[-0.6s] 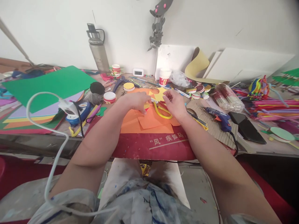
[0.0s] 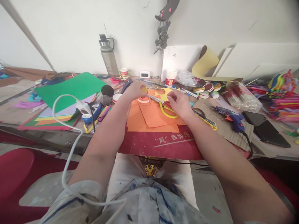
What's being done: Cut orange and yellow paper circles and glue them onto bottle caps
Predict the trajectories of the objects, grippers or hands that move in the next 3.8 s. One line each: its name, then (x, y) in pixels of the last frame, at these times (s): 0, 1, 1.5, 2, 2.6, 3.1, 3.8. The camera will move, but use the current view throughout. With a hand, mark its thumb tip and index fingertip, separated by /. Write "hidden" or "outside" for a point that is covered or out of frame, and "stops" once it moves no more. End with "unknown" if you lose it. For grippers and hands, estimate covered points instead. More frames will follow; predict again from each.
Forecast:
round cap with orange and yellow paper faces: (143, 99) hidden hidden (130, 94) stops
scissors with yellow and red handles: (164, 106) (164, 106) (165, 106) (157, 108) (157, 116) stops
yellow paper scrap: (164, 94) (164, 94) (164, 94) (164, 94) (173, 95) (173, 96) (171, 97)
left hand: (147, 96)/(145, 88) (135, 96)/(130, 87) (139, 95)/(131, 87) unknown
right hand: (168, 98)/(167, 98) (176, 92)/(174, 93) (168, 110)/(167, 103) (160, 112)/(161, 107) (173, 111)/(174, 107) (174, 106)/(176, 103) (174, 114)/(177, 105)

